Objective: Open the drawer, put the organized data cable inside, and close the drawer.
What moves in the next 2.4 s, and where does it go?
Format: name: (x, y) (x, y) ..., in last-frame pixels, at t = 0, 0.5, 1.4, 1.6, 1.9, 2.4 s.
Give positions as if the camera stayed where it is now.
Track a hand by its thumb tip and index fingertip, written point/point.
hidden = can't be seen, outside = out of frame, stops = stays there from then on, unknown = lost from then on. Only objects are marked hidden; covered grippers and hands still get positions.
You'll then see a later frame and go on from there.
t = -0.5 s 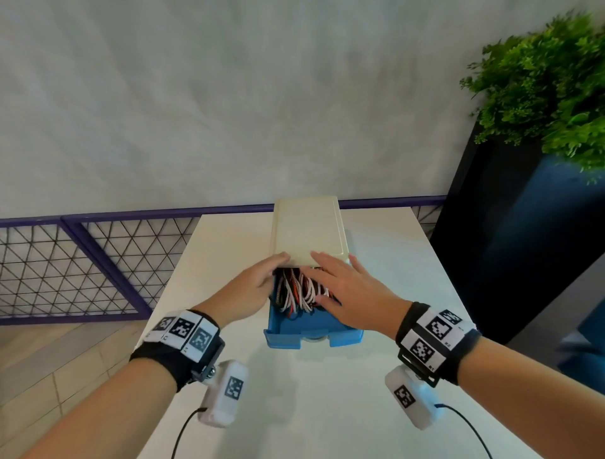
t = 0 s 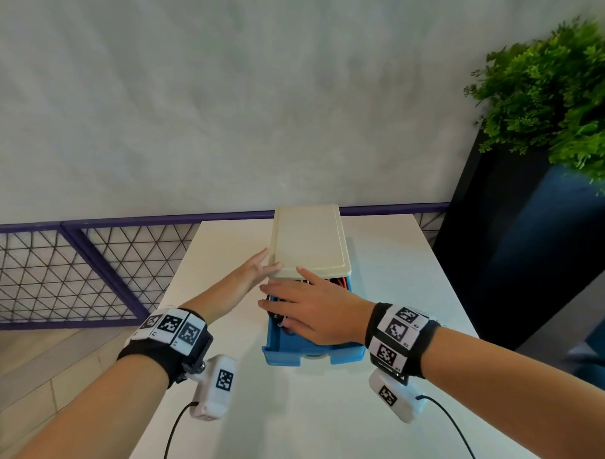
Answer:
blue plastic drawer: (314, 339) (313, 339) (311, 316) (313, 314) (312, 307) (311, 287)
left hand: (279, 274)/(274, 251) (296, 340)/(290, 262) (294, 329)/(292, 271) (293, 323)/(293, 276) (291, 311)/(293, 275) (282, 280)/(283, 280)
right hand: (286, 323)/(264, 303) (287, 328)/(271, 302) (310, 281)/(305, 251) (314, 285)/(314, 254) (319, 292)/(315, 254) (324, 280)/(314, 253)

